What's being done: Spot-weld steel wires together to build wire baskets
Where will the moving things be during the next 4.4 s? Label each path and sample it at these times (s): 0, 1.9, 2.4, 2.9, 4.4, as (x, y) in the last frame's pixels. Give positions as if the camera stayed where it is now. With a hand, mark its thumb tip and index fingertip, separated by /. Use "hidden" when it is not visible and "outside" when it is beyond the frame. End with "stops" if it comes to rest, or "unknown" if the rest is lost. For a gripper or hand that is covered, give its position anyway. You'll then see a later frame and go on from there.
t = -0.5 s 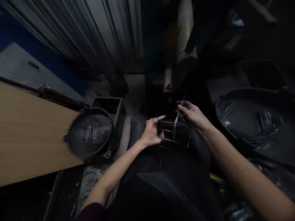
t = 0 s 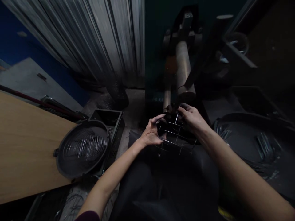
round wire basket: (177, 135) (176, 129) (176, 129) (176, 129) (169, 125)
curved steel wire: hidden hidden hidden (237, 116) (170, 115)
left hand: (164, 135)/(162, 116) (143, 150)/(139, 137) (229, 174)/(232, 161) (223, 147)/(219, 152) (157, 118)/(150, 100)

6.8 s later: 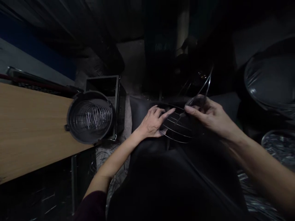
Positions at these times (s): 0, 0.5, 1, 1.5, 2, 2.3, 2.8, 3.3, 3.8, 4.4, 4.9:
round wire basket: (181, 124) (194, 88) (195, 66) (192, 70) (189, 70) (187, 68) (188, 71) (187, 122) (187, 123) (212, 138) (189, 162)
curved steel wire: (206, 86) (227, 30) (209, 41) (199, 53) (190, 47) (187, 48) (184, 59) (206, 83) (197, 85) (236, 63) (186, 101)
left hand: (170, 131)/(175, 111) (179, 97)/(178, 68) (181, 75)/(177, 37) (178, 72)/(173, 34) (176, 70)/(165, 43) (173, 67)/(159, 37) (176, 70)/(164, 32) (179, 124)/(172, 100) (193, 99)/(189, 88) (197, 90)/(185, 109) (173, 104)/(172, 104)
right hand: (183, 106)/(188, 107) (204, 45)/(204, 53) (205, 11)/(208, 22) outside/(220, 16) (207, 0)/(214, 16) (197, 2)/(206, 12) outside (200, 93)/(201, 97) (185, 108)/(184, 108) (280, 73)/(248, 57) (208, 108)/(198, 103)

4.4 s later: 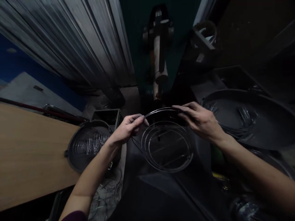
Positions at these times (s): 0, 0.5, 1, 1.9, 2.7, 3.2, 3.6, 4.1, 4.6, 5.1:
round wire basket: (166, 142) (171, 176) (171, 167) (169, 150) (167, 147) (166, 149) (161, 141) (157, 120) (150, 117) (147, 113)
curved steel wire: (162, 110) (162, 126) (160, 118) (159, 100) (159, 97) (159, 102) (170, 98) hidden hidden hidden
left hand: (146, 118)/(149, 126) (154, 128)/(154, 129) (155, 121)/(157, 118) (154, 102)/(154, 102) (151, 100)/(151, 104) (147, 104)/(150, 104) (136, 141)/(143, 146) (138, 119)/(140, 124) (134, 115)/(137, 117) (130, 112)/(135, 114)
right hand: (179, 113)/(172, 107) (175, 130)/(171, 128) (173, 122)/(165, 116) (169, 102)/(165, 99) (167, 100)/(167, 101) (174, 107)/(174, 112) (197, 113)/(188, 113) (257, 162)/(257, 162) (245, 144)/(239, 144) (164, 106)/(166, 106)

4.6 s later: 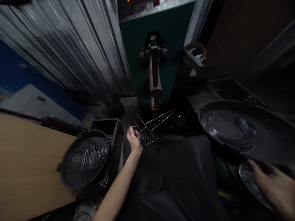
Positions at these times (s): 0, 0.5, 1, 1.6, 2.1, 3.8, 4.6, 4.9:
round wire basket: (147, 128) (144, 124) (142, 123) (142, 124) (140, 121) (143, 126) (141, 123) (141, 122)
left hand: (131, 126)/(135, 128) (127, 123)/(132, 125) (127, 121)/(133, 123) (128, 119)/(132, 119) (125, 117)/(130, 118) (130, 124)/(133, 126) (127, 120)/(132, 123) (127, 118)/(132, 121)
right hand: (246, 158)/(241, 158) (160, 117)/(163, 117) (156, 114)/(161, 115) (159, 112)/(163, 114) (151, 123)/(153, 124) unknown

